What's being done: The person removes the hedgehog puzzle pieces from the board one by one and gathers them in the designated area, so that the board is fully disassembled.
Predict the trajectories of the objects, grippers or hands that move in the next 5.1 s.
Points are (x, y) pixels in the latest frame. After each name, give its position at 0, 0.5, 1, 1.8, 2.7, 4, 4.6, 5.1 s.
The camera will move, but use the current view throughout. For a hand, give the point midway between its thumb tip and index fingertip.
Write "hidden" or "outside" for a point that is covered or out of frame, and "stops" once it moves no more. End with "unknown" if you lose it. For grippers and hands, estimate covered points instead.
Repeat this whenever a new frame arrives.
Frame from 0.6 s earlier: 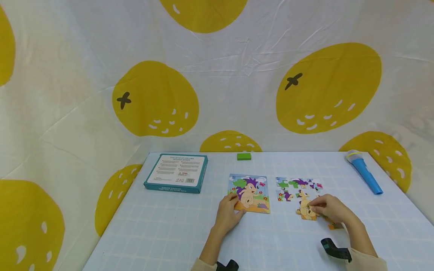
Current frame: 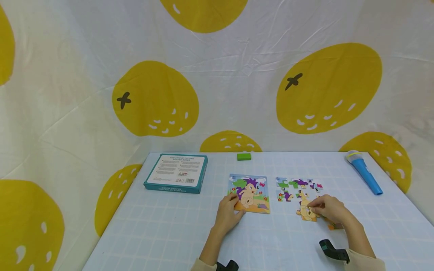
right hand: (312, 211) (313, 212) (311, 216) (313, 219) (314, 219) (245, 197) (234, 201) (234, 199)

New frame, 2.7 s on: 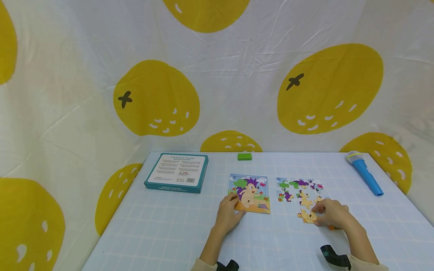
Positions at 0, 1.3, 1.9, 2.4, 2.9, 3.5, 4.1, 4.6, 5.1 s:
orange corner puzzle piece with red spot: (237, 204) (235, 203) (234, 201) (234, 200) (236, 199) (267, 201) (292, 214) (290, 217) (290, 218)
right hand: (314, 220) (246, 197) (235, 201) (235, 199) (236, 195) (268, 196) (292, 210) (289, 214) (287, 223)

